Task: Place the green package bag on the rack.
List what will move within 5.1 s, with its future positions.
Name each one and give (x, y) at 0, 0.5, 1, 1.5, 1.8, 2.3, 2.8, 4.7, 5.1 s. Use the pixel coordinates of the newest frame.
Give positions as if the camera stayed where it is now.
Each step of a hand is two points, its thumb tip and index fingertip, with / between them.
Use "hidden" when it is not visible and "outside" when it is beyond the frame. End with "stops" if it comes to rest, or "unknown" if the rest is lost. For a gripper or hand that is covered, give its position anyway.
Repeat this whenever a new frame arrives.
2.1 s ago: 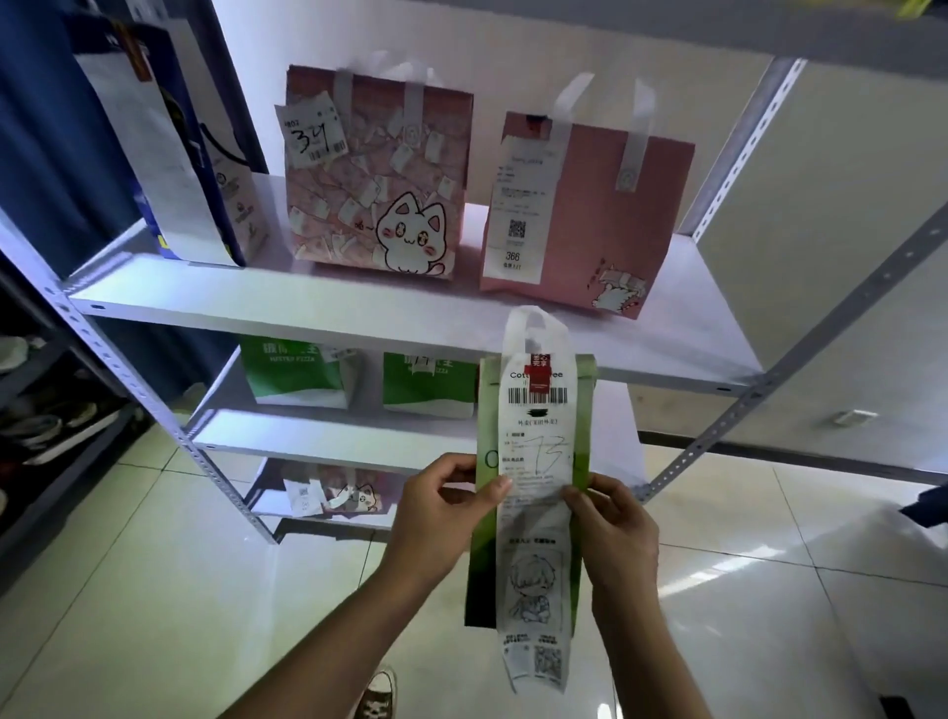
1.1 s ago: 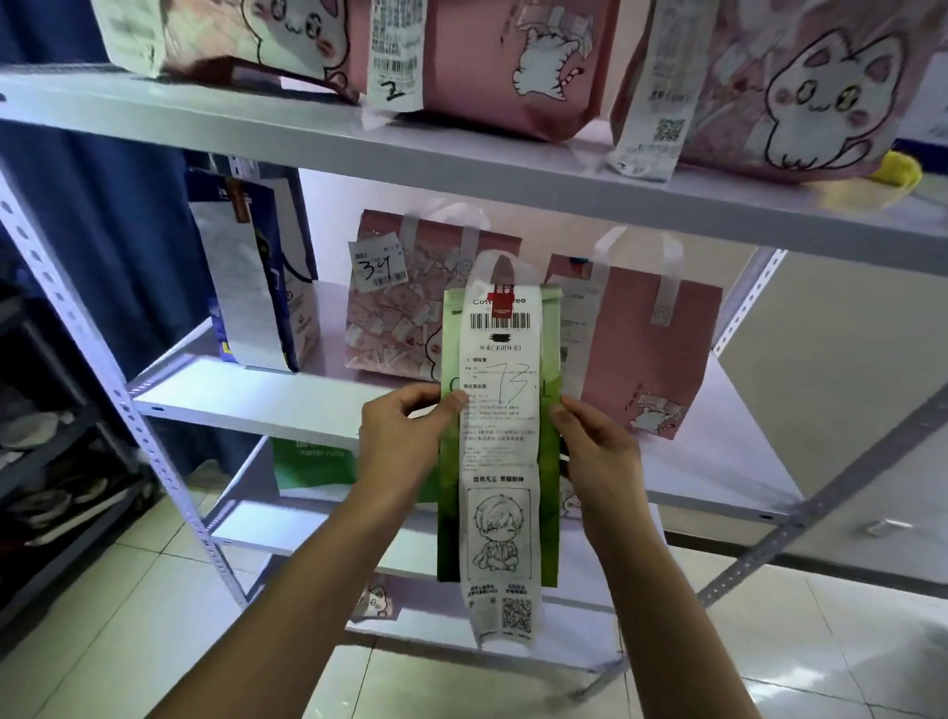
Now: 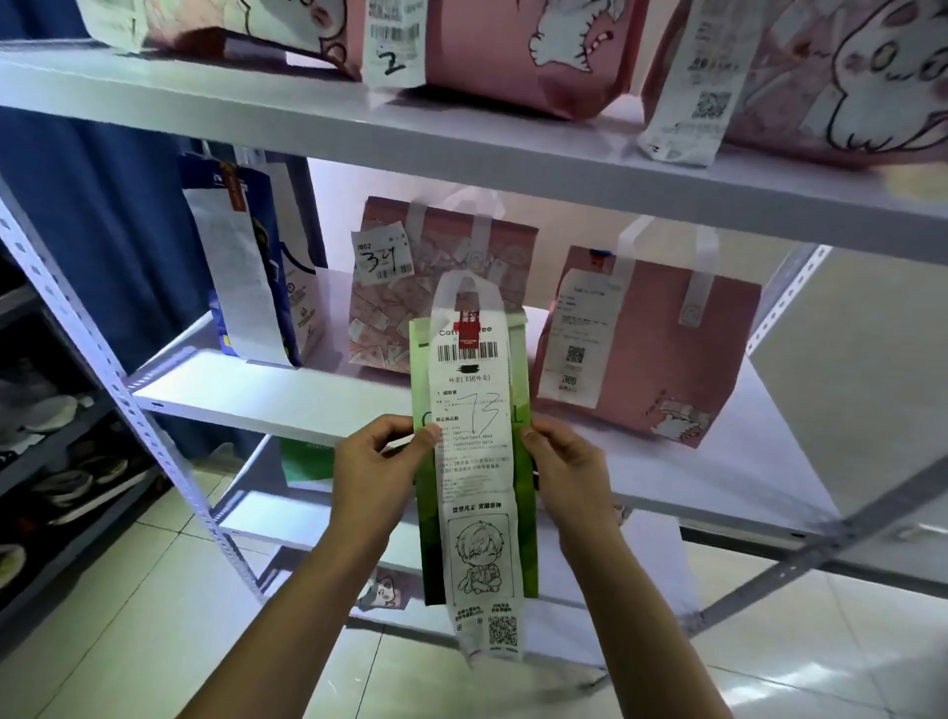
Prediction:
narrow green coffee bag with long receipt: (474, 457) (500, 640) outside (498, 692) (492, 607) (494, 599) (496, 603) (491, 615) (491, 615)
green Mister Pizza bag marked 14: (465, 517) (465, 517) (465, 517) (465, 517) (465, 517) (465, 517) (465, 517) (476, 463) (475, 511)
left hand: (435, 432)/(436, 435) (471, 637)/(466, 637) outside (481, 676)/(480, 671) (468, 604)/(476, 587) (471, 604)/(475, 584) (473, 615)/(478, 591) (431, 497)/(429, 469) (418, 530)/(419, 523)
right hand: (521, 436)/(504, 435) (547, 650)/(527, 639) outside (524, 679)/(519, 677) (516, 600)/(512, 591) (515, 608)/(506, 605) (519, 615)/(522, 599) (496, 501)/(506, 476) (513, 541)/(507, 536)

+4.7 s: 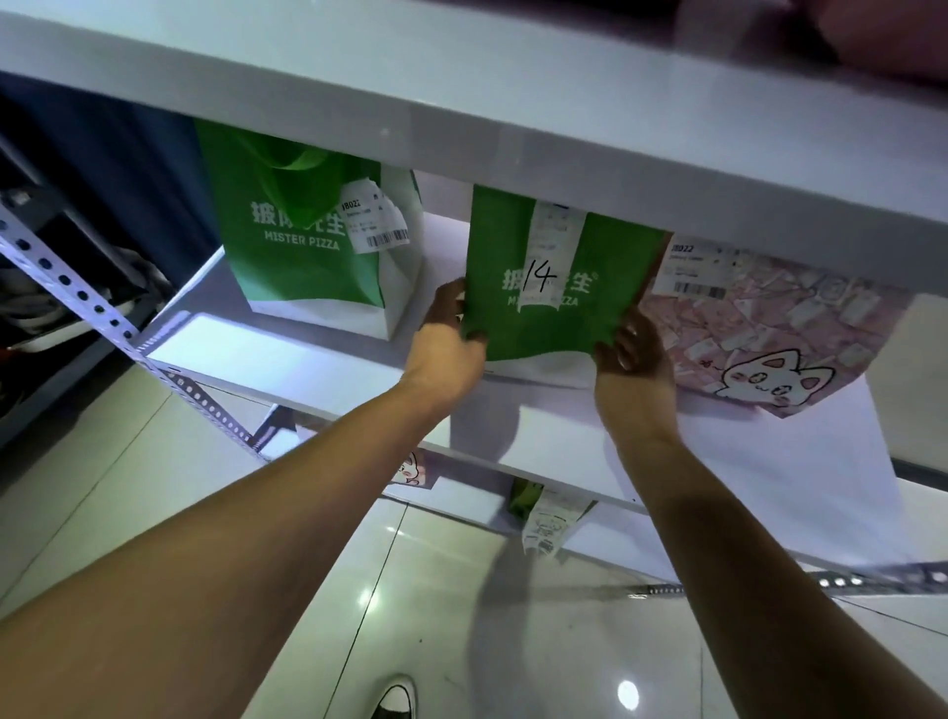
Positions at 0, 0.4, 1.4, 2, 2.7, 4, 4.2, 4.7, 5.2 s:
green Mister Pizza bag marked 14: (554, 289) (546, 355) (425, 424) (375, 292) (414, 305) (431, 311) (442, 301) (436, 269) (460, 301)
plain pink bag with receipt 366: (881, 30) (881, 30) (881, 30) (881, 30) outside outside outside outside outside
left hand: (474, 335)/(473, 288) (448, 382)/(450, 370) unknown
right hand: (595, 350)/(616, 307) (637, 419)/(624, 410) unknown

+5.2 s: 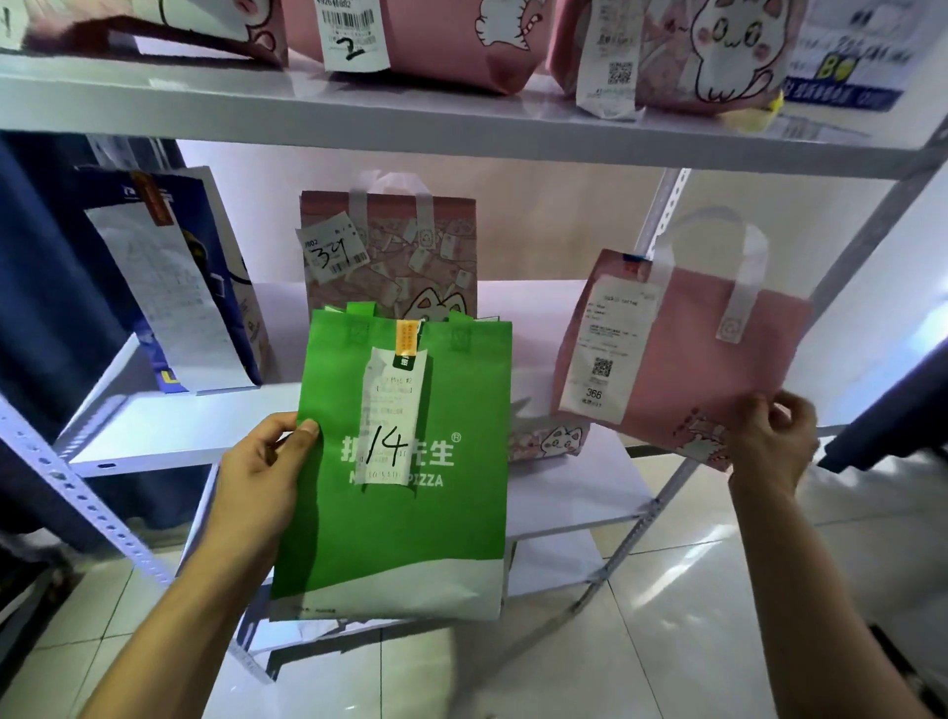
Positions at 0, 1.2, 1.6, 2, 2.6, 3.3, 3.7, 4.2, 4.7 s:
green Mister Pizza bag marked 14: (400, 465) (516, 697) (542, 702) (455, 706) (407, 700) (431, 624) (368, 523) (328, 438) (389, 362)
plain pink bag with receipt 366: (678, 360) (673, 605) (642, 574) (502, 496) (436, 480) (455, 481) stops
pink cat-pattern bag marked 39: (391, 267) (391, 267) (391, 267) (391, 267) (391, 267) (391, 267) (391, 267) (413, 281) (502, 291)
left hand: (311, 426)/(327, 431) (420, 688)/(439, 686) (443, 715)/(458, 709) outside outside (321, 638)/(342, 631) (251, 528)/(274, 525) (190, 446)/(212, 444) (257, 365)/(277, 359)
right hand: (762, 394)/(764, 393) (747, 634)/(747, 630) (703, 590)/(703, 585) (561, 504)/(560, 507) (493, 496)/(493, 492) (499, 481)/(491, 476) (489, 339)/(480, 331) (461, 290)/(468, 294) (574, 290)/(572, 288)

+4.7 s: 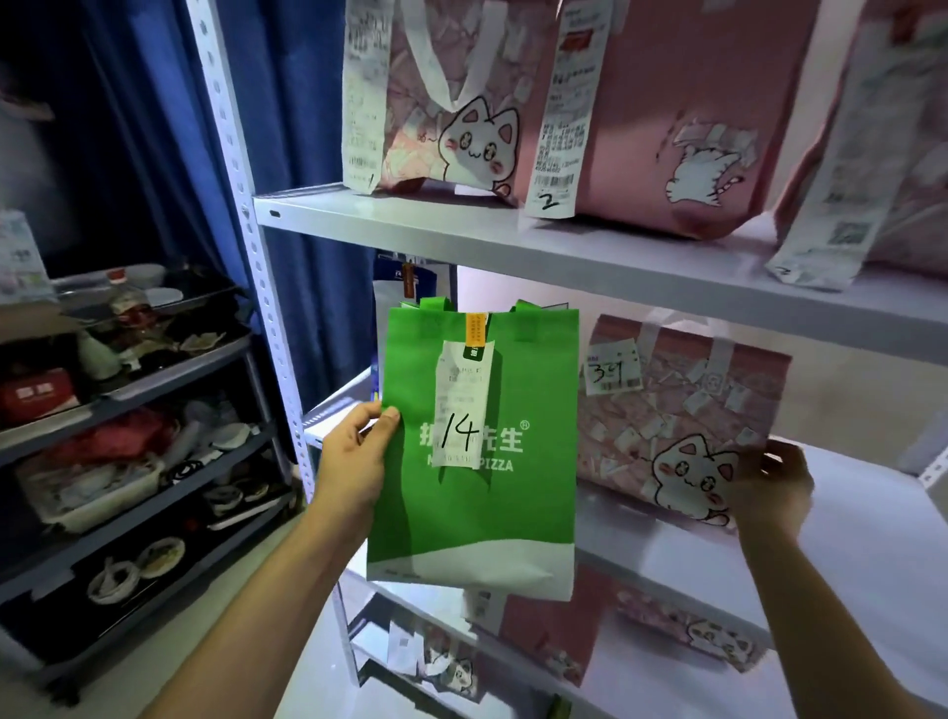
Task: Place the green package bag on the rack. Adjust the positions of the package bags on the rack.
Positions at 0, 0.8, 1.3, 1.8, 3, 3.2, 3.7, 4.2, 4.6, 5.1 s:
green Mister Pizza bag marked 14: (477, 448) (560, 399) (556, 399) (571, 393) (582, 393) (582, 393) (582, 393) (582, 393) (582, 393) hidden
pink cat-pattern bag marked 39: (678, 422) (802, 501) (786, 487) (795, 484) (820, 468) stops
left hand: (397, 411)/(410, 412) (494, 374)/(509, 371) (511, 450)/(494, 421) (526, 439)/(511, 409) (507, 525)/(514, 506) (484, 549)/(497, 530) (413, 592)/(428, 572) (416, 617)/(429, 598) (431, 606)/(439, 591) (420, 601)/(428, 591)
right hand: (761, 453)/(761, 450) (896, 561)/(908, 563) (869, 542)/(879, 548) (890, 537)/(888, 547) (737, 562)/(748, 546) (671, 569)/(677, 546) (527, 615)/(529, 592) (475, 612)/(480, 591) (456, 591)/(455, 572) (432, 599)/(433, 581)

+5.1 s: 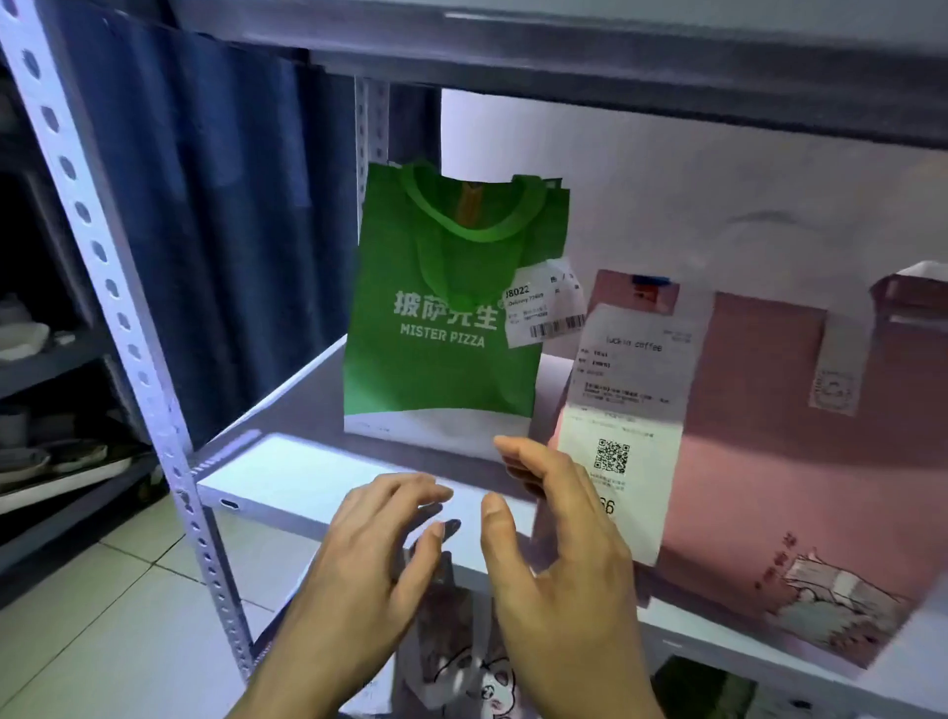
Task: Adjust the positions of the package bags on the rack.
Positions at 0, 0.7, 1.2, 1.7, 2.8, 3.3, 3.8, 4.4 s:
pink cat-pattern bag with receipt 046: (459, 652) (459, 652) (459, 652) (459, 652) (459, 652) (459, 652) (459, 652) (443, 628)
left hand: (442, 527)/(457, 503) (441, 571)/(450, 567) (440, 566)/(445, 573) (536, 592)/(555, 529) (546, 653)/(561, 580) unknown
right hand: (493, 502)/(495, 446) (538, 602)/(536, 560) (711, 649)/(716, 614) (837, 681)/(908, 610) (813, 710)/(824, 656) unknown

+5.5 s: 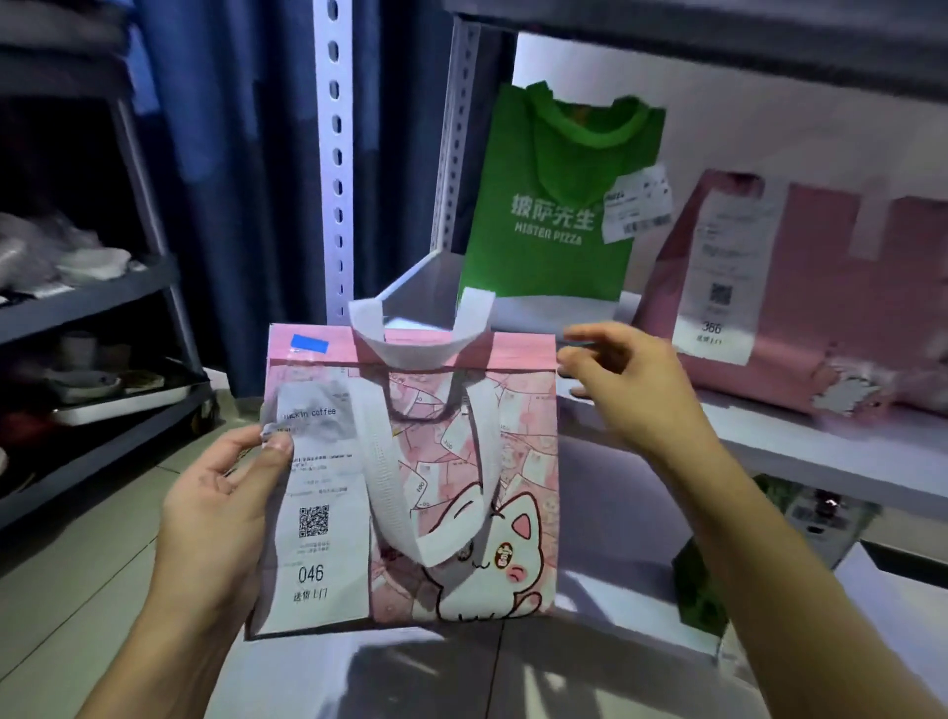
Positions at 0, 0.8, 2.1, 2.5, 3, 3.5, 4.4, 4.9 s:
pink cat-pattern bag with receipt 046: (412, 477) (401, 491) (403, 510) (473, 509) (592, 562) (511, 512) (439, 525) (471, 544)
green Mister Pizza bag with small barcode label: (555, 215) (539, 222) (732, 338) (881, 436) outside (678, 654) (632, 504) (597, 484)
left hand: (283, 439)/(291, 432) (288, 451)/(292, 442) (306, 454)/(319, 438) (385, 453)/(379, 432) (505, 495)/(509, 492) (444, 471)/(452, 465) (365, 496)/(368, 493) (389, 508)/(395, 504)
right hand: (566, 342)/(569, 321) (601, 259)/(602, 252) (921, 416)/(899, 387) outside outside (799, 701)/(785, 683) (695, 541)/(686, 535) (639, 549)/(638, 536)

